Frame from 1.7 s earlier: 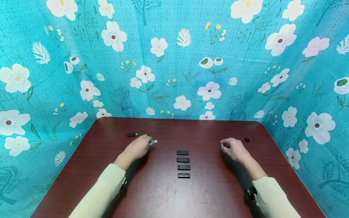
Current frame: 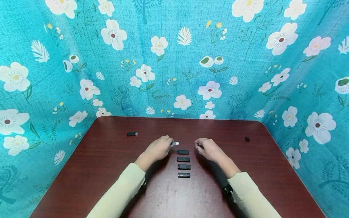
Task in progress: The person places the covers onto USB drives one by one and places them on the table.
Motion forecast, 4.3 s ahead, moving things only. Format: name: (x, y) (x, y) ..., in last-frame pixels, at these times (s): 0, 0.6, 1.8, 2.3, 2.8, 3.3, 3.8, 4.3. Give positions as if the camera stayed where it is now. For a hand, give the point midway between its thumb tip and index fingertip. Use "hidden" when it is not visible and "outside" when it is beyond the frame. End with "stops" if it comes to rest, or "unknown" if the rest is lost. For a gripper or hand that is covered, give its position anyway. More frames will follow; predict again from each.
gray USB drive: (174, 144) (179, 145) (182, 146) stops
translucent gray USB cap: (196, 145) (192, 145) (188, 146) (188, 146) (187, 146) stops
left hand: (175, 145) (179, 146) (183, 147) (183, 147) (184, 148) (184, 147) (184, 142) (184, 144)
right hand: (199, 145) (194, 146) (190, 147) (189, 147) (188, 148) (189, 146) stops

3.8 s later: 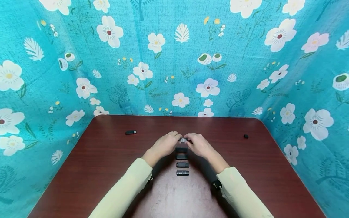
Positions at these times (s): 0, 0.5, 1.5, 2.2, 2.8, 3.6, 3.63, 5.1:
black USB drive: (130, 133) (130, 133) (130, 133) (130, 133) (130, 133) (131, 132) (131, 132) (140, 132)
black USB cap: (246, 136) (246, 136) (246, 136) (246, 136) (246, 136) (246, 136) (245, 136) (236, 135)
left hand: (183, 141) (183, 142) (180, 142) (151, 134) (135, 133) (130, 132) (131, 132) (141, 133)
right hand: (188, 141) (187, 143) (187, 144) (216, 136) (239, 137) (249, 137) (249, 137) (239, 136)

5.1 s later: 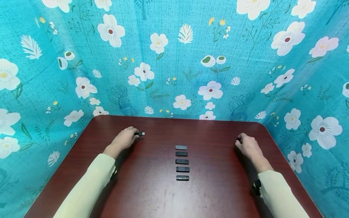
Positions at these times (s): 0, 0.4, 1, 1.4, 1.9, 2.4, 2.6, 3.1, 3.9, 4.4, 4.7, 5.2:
black USB drive: (140, 134) (145, 137) (155, 142) (163, 144) (169, 146) (175, 147) (176, 148) (179, 148) (182, 149) stops
black USB cap: (238, 139) (230, 139) (216, 143) (208, 144) (200, 146) (195, 148) (193, 148) (191, 148) stops
left hand: (140, 135) (146, 137) (157, 142) (164, 145) (170, 147) (176, 148) (177, 149) (180, 149) (183, 150) stops
right hand: (241, 141) (233, 140) (219, 144) (210, 146) (203, 148) (197, 149) (196, 149) (193, 150) stops

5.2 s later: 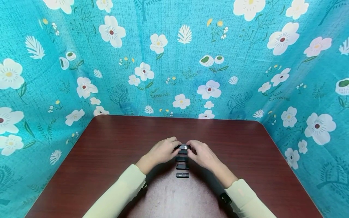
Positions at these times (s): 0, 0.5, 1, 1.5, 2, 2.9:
black USB drive: (182, 147) (183, 148) (183, 148) (182, 147) (181, 140) (181, 139)
black USB cap: (189, 147) (190, 147) (189, 147) (187, 146) (186, 140) (185, 139)
left hand: (183, 148) (184, 148) (185, 148) (184, 148) (184, 140) (182, 138)
right hand: (190, 149) (191, 149) (190, 149) (188, 147) (188, 141) (188, 139)

